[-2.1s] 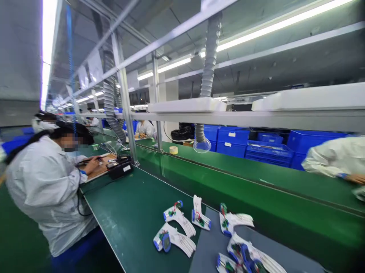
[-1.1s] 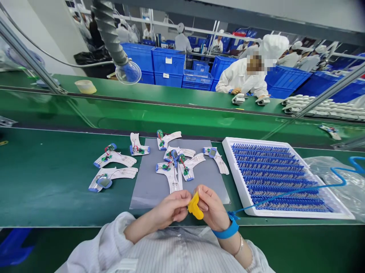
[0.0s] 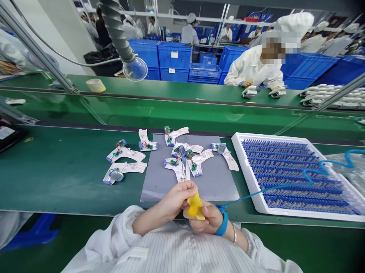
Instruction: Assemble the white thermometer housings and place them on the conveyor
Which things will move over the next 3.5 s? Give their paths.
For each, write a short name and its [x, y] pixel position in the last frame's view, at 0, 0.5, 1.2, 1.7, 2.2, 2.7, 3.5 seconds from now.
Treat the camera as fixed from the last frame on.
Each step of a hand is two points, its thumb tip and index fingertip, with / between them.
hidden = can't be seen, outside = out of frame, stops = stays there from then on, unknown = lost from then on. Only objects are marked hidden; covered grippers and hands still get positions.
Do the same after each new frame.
white thermometer housing: [225, 153] [225, 153] [224, 150] [197, 187] [190, 195] [192, 179] [192, 182]
left hand: [199, 187]/[194, 195] [204, 198]/[200, 205] [203, 183]/[204, 184] [201, 177]/[204, 171] [199, 195]/[204, 187] [202, 198]/[197, 177] [201, 201]/[198, 182]
right hand: [205, 208]/[194, 212] [196, 228]/[191, 230] [226, 156]/[231, 145] [214, 190]/[206, 173] [204, 200]/[203, 188] [205, 194]/[200, 186] [199, 189]/[200, 189]

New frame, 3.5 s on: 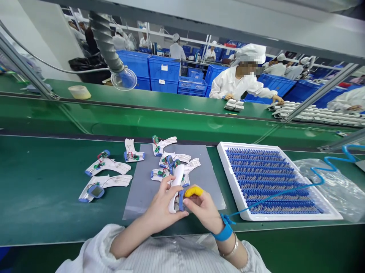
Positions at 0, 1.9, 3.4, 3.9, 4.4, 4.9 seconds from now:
white thermometer housing: [177, 193] [170, 196] [172, 199] [167, 192] stops
small blue plastic trigger: hidden hidden [183, 206] [177, 193] stops
left hand: [186, 212]/[183, 192] [171, 192]/[170, 183] [178, 203]/[170, 179] [171, 191]/[162, 177] stops
right hand: [184, 200]/[185, 199] [232, 145]/[231, 150] [184, 199]/[181, 201] [177, 199]/[177, 187] [176, 195]/[176, 184] [178, 195]/[177, 188]

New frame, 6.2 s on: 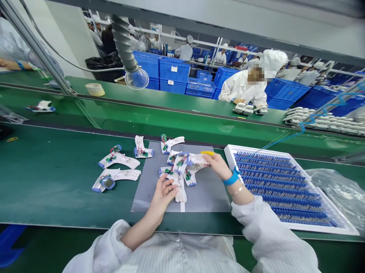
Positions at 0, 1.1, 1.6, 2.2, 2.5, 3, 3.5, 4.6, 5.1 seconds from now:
white thermometer housing: [188, 161] [234, 134] stops
white thermometer housing: [190, 175] [180, 196] [180, 196] [179, 196] [179, 191] [178, 195] [179, 196] [180, 197] [181, 203]
small blue plastic trigger: hidden hidden hidden hidden hidden hidden hidden [230, 149] [192, 208]
left hand: [177, 187]/[168, 176] [185, 214]/[188, 190] [188, 214]/[187, 190] [185, 211]/[185, 190] [184, 208]/[184, 189] [189, 216]/[180, 189] [186, 207]/[184, 190] [178, 195]/[175, 181] [188, 207]/[181, 180]
right hand: [203, 154]/[199, 156] [188, 205]/[177, 200] [191, 201]/[188, 194] [190, 198]/[187, 195] [192, 198]/[191, 202] [187, 196]/[184, 198] [184, 201]/[180, 202] [231, 148]/[231, 149] [191, 201]/[188, 202]

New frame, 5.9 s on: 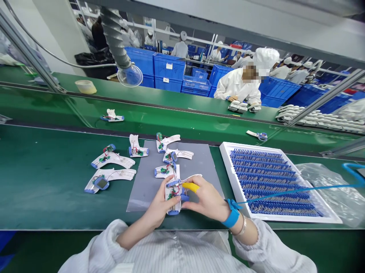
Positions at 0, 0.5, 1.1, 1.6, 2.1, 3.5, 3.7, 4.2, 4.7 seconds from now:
white thermometer housing: [175, 194] [172, 195] [170, 192] [168, 192] [201, 129] [220, 128] stops
white thermometer housing: [166, 171] [166, 171] [166, 171] [166, 171] [166, 171] [169, 198] [170, 187] [173, 190] [170, 187]
small blue plastic trigger: [184, 198] [181, 193] [181, 191] [179, 193] hidden hidden hidden hidden hidden
left hand: [180, 195]/[173, 176] [178, 195]/[171, 178] [178, 191]/[170, 177] [178, 191]/[169, 180] [160, 178]/[160, 174] [176, 203]/[177, 184] [180, 203]/[178, 183] [182, 207]/[180, 187] [177, 201]/[176, 185]
right hand: [182, 206]/[182, 186] [180, 199]/[182, 191] [180, 195]/[180, 183] [184, 194]/[180, 185] [192, 139]/[192, 139] [183, 195]/[174, 182] [183, 191]/[180, 185] [180, 196]/[180, 196] [183, 194]/[180, 196]

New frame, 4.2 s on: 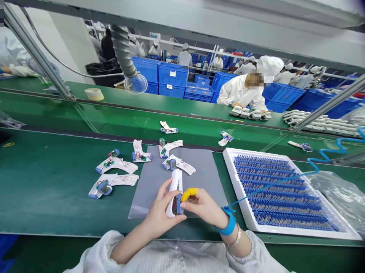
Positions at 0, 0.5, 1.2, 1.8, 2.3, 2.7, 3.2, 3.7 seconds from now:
white thermometer housing: [175, 198] [172, 194] [175, 198] [176, 200] [181, 206] [173, 198] [173, 197] [180, 200]
small blue plastic trigger: hidden hidden hidden hidden hidden hidden [236, 157] [186, 205]
left hand: [183, 216]/[182, 194] [179, 209]/[178, 193] [183, 213]/[180, 192] [184, 217]/[180, 197] [186, 217]/[187, 200] [172, 188]/[173, 183] [171, 193]/[172, 184] [183, 203]/[178, 184]
right hand: [181, 204]/[181, 204] [185, 202]/[182, 205] [185, 201]/[184, 203] [181, 206]/[179, 204] [185, 214]/[183, 208] [234, 157]/[233, 160] [236, 157]/[233, 158] [188, 198]/[185, 201]

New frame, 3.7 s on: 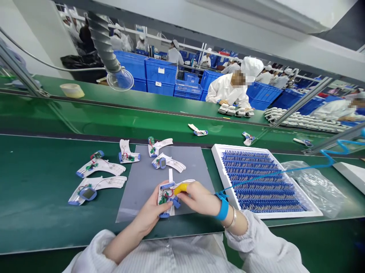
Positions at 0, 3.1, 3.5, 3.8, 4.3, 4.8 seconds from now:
white thermometer housing: [169, 197] [227, 134] stops
white thermometer housing: [198, 131] [197, 191] [182, 186] [182, 192] [180, 207] [171, 217]
right hand: [178, 195]/[175, 198] [184, 218]/[174, 205] [179, 223]/[178, 203] unknown

